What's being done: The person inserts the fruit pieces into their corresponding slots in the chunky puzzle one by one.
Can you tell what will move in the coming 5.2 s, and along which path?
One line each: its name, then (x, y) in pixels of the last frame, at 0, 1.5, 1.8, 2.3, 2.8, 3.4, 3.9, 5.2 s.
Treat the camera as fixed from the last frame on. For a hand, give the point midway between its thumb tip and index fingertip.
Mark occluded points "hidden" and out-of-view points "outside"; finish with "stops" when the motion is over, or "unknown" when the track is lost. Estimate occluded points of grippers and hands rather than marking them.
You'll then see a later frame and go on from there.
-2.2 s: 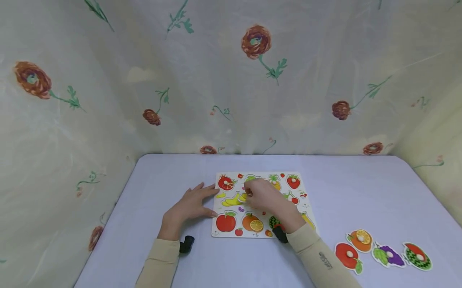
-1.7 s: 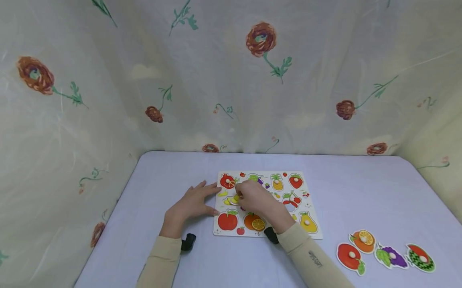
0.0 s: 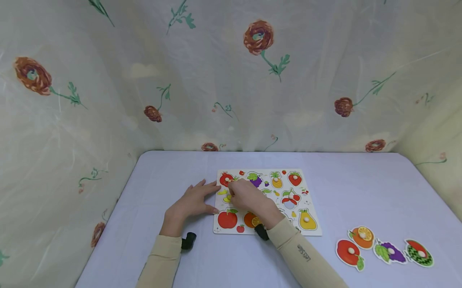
right hand: (239, 195) (249, 199) (257, 199) (271, 196) (284, 197) (303, 196) (317, 199) (361, 224)

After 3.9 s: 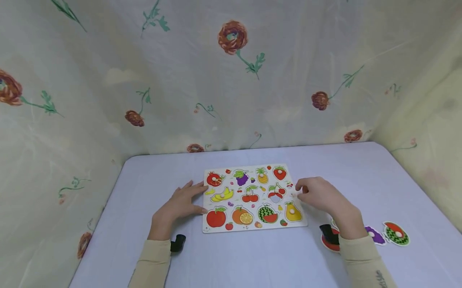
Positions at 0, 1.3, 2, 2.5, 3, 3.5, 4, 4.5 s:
orange fruit puzzle piece: (345, 223) (345, 223) (344, 223) (340, 217) (329, 213) (319, 211) (307, 212) (296, 213)
right hand: (301, 192) (342, 211) (345, 212) (340, 210) (329, 207) (320, 205) (310, 206) (300, 206)

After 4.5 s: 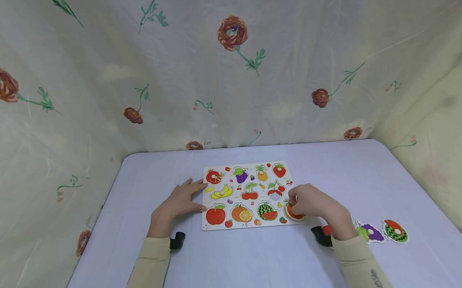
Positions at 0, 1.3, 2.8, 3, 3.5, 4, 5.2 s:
orange fruit puzzle piece: (295, 210) (272, 212) (249, 214) (246, 214) (242, 213) stops
right hand: (300, 204) (278, 207) (255, 208) (252, 208) (247, 209) (242, 208) (246, 208)

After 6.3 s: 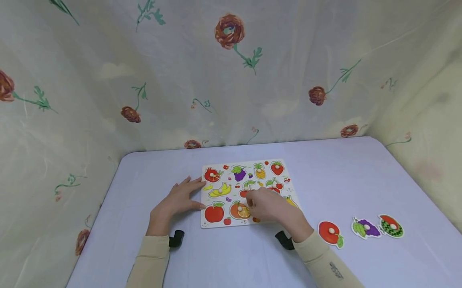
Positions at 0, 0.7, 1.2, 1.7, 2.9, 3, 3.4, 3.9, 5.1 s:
right hand: (256, 204) (265, 209) (271, 209) (276, 209) (305, 212) (307, 212) (318, 215) (332, 222) (328, 222)

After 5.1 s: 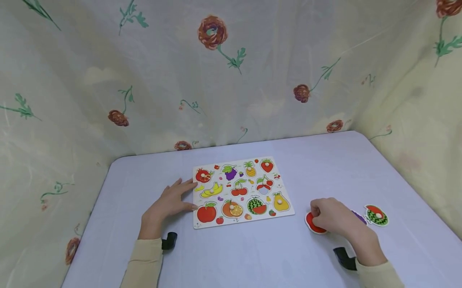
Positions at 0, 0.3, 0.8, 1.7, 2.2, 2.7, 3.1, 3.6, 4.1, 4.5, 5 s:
red apple puzzle piece: (317, 222) (315, 221) (310, 220) (291, 217) (278, 217) (265, 218) (255, 218) (239, 219) (229, 220) (220, 218) (214, 214)
right hand: (317, 215) (316, 214) (310, 213) (293, 211) (282, 211) (271, 212) (259, 213) (245, 213) (235, 214) (228, 213) (222, 210)

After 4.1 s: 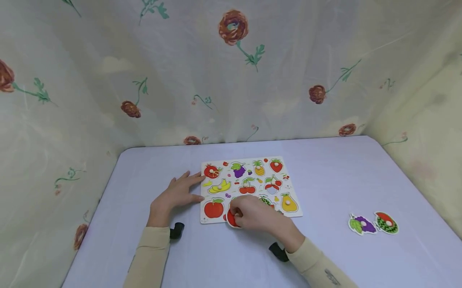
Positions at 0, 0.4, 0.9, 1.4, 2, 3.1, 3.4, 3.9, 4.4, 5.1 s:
red apple puzzle piece: (237, 218) (228, 215) (222, 211) (218, 210) (214, 209) stops
right hand: (243, 213) (235, 211) (230, 207) (225, 206) (220, 205) (217, 203) (217, 204) (221, 205) (230, 198) (243, 190)

